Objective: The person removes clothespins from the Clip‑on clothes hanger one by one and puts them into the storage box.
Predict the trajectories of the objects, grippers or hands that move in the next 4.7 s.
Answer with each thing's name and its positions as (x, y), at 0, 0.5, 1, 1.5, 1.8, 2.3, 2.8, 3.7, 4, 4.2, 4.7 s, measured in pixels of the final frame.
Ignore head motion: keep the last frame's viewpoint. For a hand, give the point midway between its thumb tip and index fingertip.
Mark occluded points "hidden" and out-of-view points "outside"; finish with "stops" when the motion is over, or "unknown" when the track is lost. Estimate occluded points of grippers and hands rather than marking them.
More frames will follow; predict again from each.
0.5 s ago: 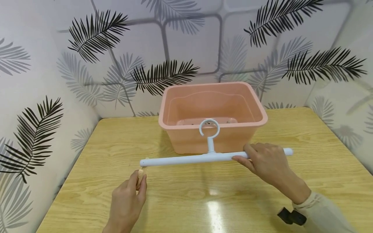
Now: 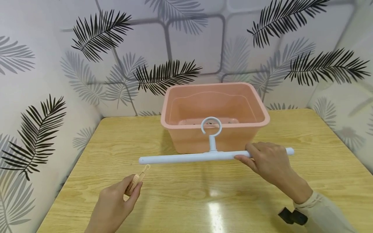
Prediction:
light blue clothes hanger: (213, 155) (215, 157) (216, 158) stops
beige clothespin with hook: (136, 180) (135, 156) (149, 128) (163, 106) (166, 102) (172, 95) (176, 92) (182, 122) stops
left hand: (145, 179) (144, 160) (151, 136) (162, 115) (165, 109) (171, 101) (176, 99) (186, 112) (187, 132) (183, 145) (183, 161)

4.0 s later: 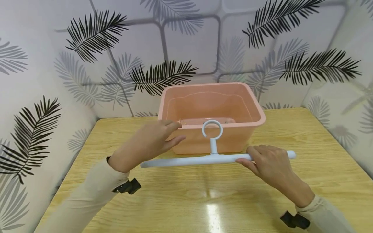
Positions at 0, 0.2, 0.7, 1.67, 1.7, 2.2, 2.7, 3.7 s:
light blue clothes hanger: (214, 159) (214, 158) (214, 160) (212, 171) (212, 171) (212, 174) (211, 177) (215, 184)
left hand: (184, 132) (180, 146) (180, 162) (181, 172) (181, 172) (183, 175) (185, 176) (189, 182)
right hand: (243, 157) (242, 157) (242, 159) (236, 167) (236, 167) (235, 169) (232, 172) (236, 180)

